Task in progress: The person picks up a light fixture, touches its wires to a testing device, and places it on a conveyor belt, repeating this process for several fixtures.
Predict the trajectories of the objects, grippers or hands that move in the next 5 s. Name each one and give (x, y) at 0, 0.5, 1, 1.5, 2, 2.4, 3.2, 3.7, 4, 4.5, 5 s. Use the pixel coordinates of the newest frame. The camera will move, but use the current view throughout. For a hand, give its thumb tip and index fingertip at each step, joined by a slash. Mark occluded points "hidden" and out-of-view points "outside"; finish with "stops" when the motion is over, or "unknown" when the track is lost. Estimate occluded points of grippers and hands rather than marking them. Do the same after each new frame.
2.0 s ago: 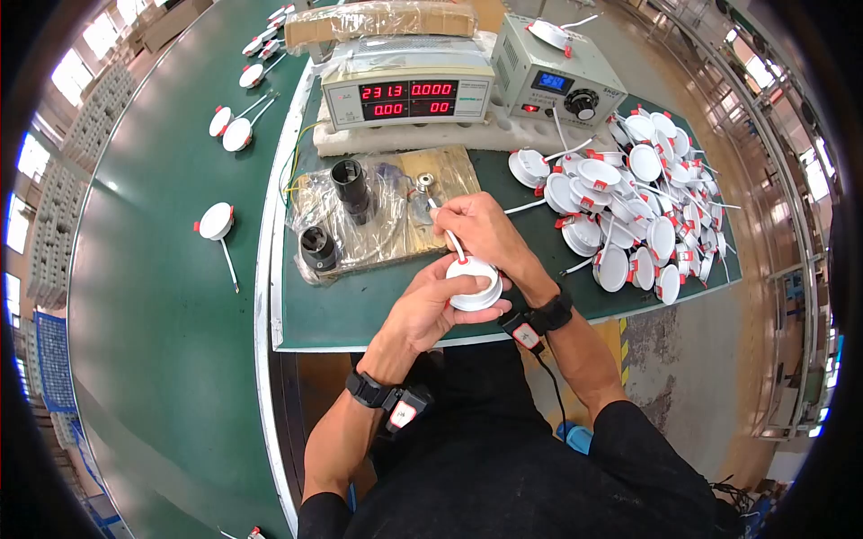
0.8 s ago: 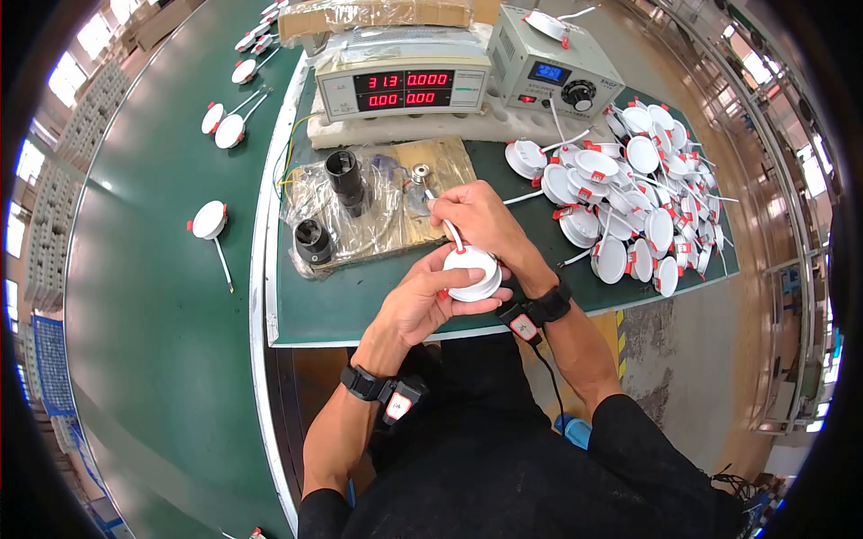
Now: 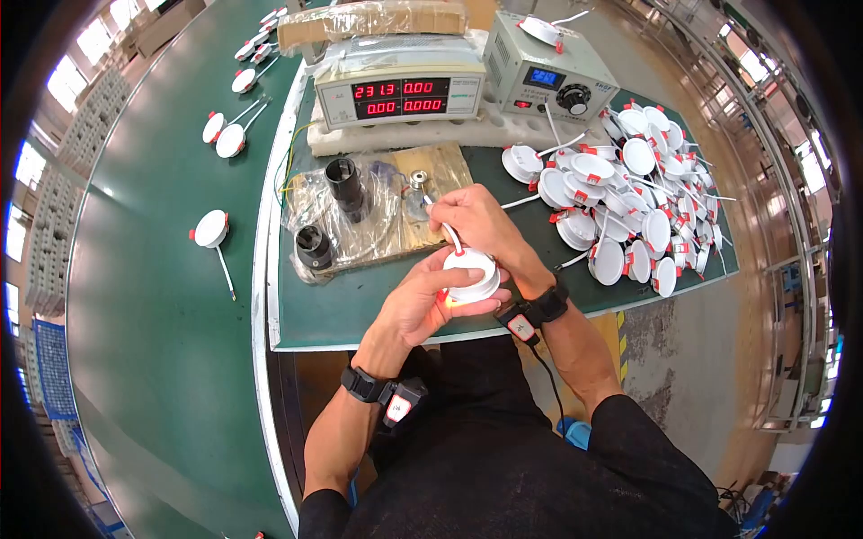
white round downlight with red clips: (471, 275) (470, 275) (470, 275) (474, 275) (478, 271) (477, 271) (473, 271) (474, 273) (301, 366) (265, 538) (265, 538)
white round downlight with red clips: (212, 228) (212, 228) (212, 228) (212, 228) (212, 228) (212, 228) (212, 228) (212, 228) (212, 228) (212, 228) (211, 303)
left hand: (476, 267)/(490, 256) (477, 267)/(489, 253) (474, 268)/(489, 253) (454, 243)/(492, 255) (466, 255)/(492, 253) (467, 252)/(489, 253) (483, 265)/(486, 253) (479, 257)/(494, 258) (278, 358)/(284, 352) (217, 413)/(207, 409) (196, 341)/(200, 344)
right hand: (436, 215)/(442, 232) (435, 215)/(440, 231) (435, 217)/(442, 231) (435, 214)/(440, 230) (437, 213)/(441, 231) (435, 215)/(442, 232) (436, 216)/(441, 230) (438, 215)/(442, 230) (458, 196)/(465, 217) (441, 246)/(445, 272) (395, 321)/(382, 293)

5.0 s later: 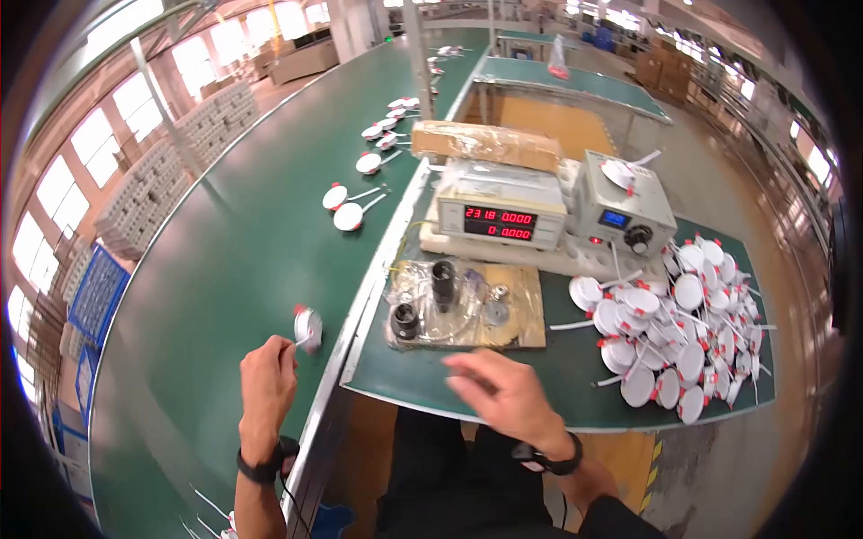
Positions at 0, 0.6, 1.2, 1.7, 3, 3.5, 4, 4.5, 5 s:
white round downlight with red clips: (307, 329) (494, 452) (498, 440) (504, 410) (511, 378) (510, 378) (512, 376) (409, 389) (225, 503)
left hand: (291, 349)/(291, 353) (449, 388)/(461, 398) (479, 385)/(487, 391) (511, 412)/(522, 390) (522, 374)/(530, 361) (523, 372)/(529, 363) (517, 367)/(529, 361) (396, 376)/(401, 375) (250, 406)/(235, 390)
right hand: (454, 384)/(451, 363) (480, 430)/(478, 425) (495, 401)/(488, 403) (515, 339)/(504, 346) (502, 310)/(502, 328) (502, 309)/(502, 328) (503, 310)/(502, 327) (517, 311)/(513, 322) (522, 317)/(518, 327)

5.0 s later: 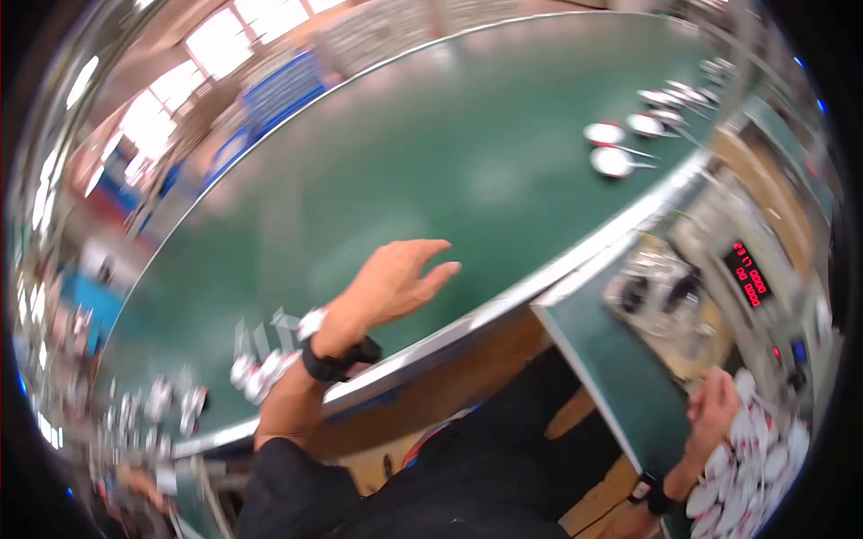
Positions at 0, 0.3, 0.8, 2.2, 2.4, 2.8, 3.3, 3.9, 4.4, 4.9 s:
white round downlight with red clips: (611, 162) (611, 162) (574, 200) (639, 454) (648, 436) (657, 420) (665, 416) stops
left hand: (451, 271)/(439, 243) (579, 183)/(579, 146) (594, 201)/(591, 184) (670, 413)/(680, 397) (657, 431)/(670, 415) (670, 396)/(674, 399) (676, 420)/(687, 412) (679, 418)/(686, 411) stops
right hand: (715, 372)/(705, 377) (721, 397)/(709, 403) (700, 403)/(694, 399) (697, 414)/(674, 410) (711, 382)/(692, 379) (714, 360)/(697, 365) (703, 356)/(690, 370) stops

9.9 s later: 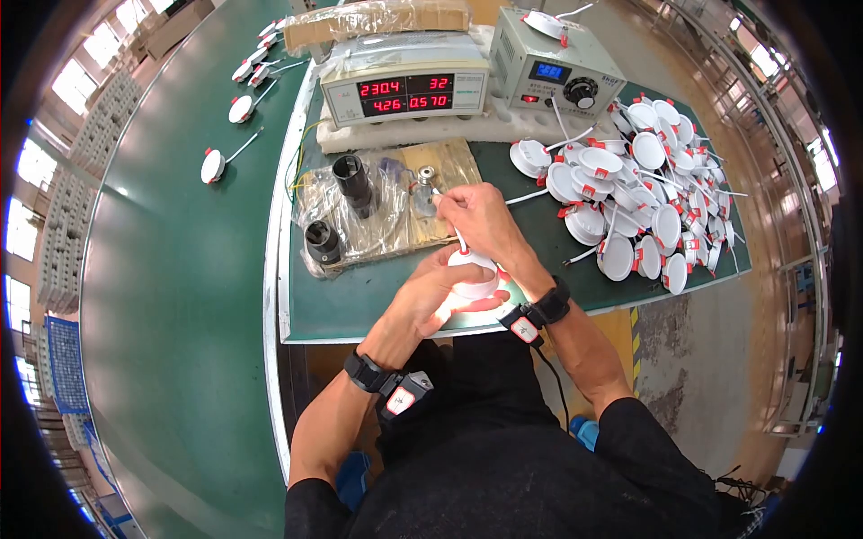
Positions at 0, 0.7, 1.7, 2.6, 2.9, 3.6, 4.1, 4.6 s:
white round downlight with red clips: (472, 275) (473, 279) (449, 413) (451, 419) (443, 420) (438, 396) (480, 284) (471, 272)
left hand: (489, 273)/(494, 258) (484, 264)/(492, 258) (450, 397)/(458, 383) (458, 395)/(465, 391) (451, 398)/(458, 393) (445, 369)/(456, 367) (470, 250)/(485, 268) (464, 240)/(477, 256)
right hand: (440, 200)/(446, 220) (439, 201)/(443, 219) (450, 439)/(454, 411) (452, 451)/(439, 407) (441, 450)/(436, 413) (472, 345)/(466, 315) (441, 206)/(444, 226) (437, 202)/(441, 217)

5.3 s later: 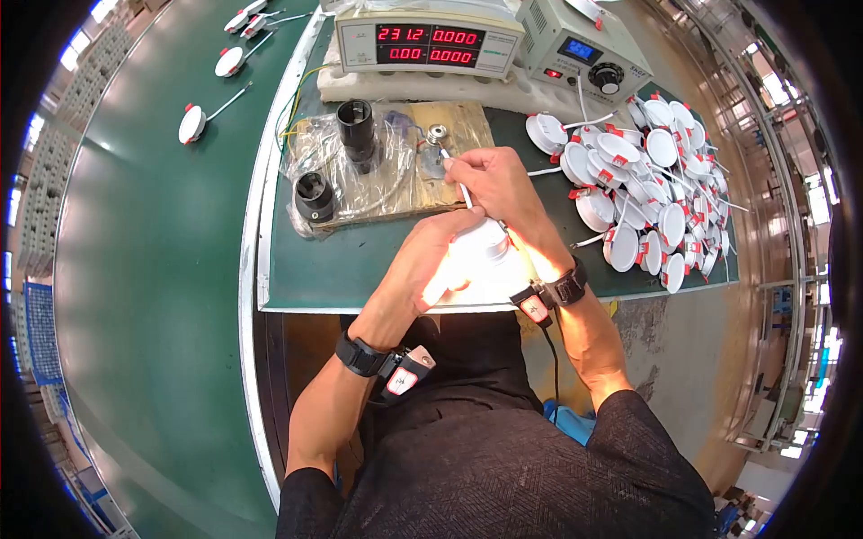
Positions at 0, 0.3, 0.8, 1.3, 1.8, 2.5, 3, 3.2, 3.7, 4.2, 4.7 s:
white round downlight with red clips: (480, 243) (481, 243) (291, 353) outside hidden hidden hidden hidden hidden hidden hidden
white round downlight with red clips: (191, 124) (191, 124) (191, 124) (191, 124) (194, 129) (510, 369) (525, 383) (510, 380) (513, 388) (482, 364) (494, 264)
left hand: (474, 208)/(494, 227) (476, 208)/(494, 228) (287, 314)/(296, 303) (171, 460)/(153, 446) (204, 133)/(191, 108) (483, 376)/(483, 329) (481, 316)/(500, 335) (404, 304)/(444, 304) (452, 314)/(457, 287) (444, 296)/(434, 238) (504, 264)/(510, 235)
right hand: (451, 166)/(453, 184) (448, 164)/(451, 185) (473, 172)/(469, 189) (500, 189)/(491, 203) (534, 261)/(522, 266) (497, 322)/(470, 308) (517, 364)/(500, 350) (494, 362)/(476, 351) (484, 353)/(468, 353) (502, 287)/(474, 298) (460, 172)/(463, 201)

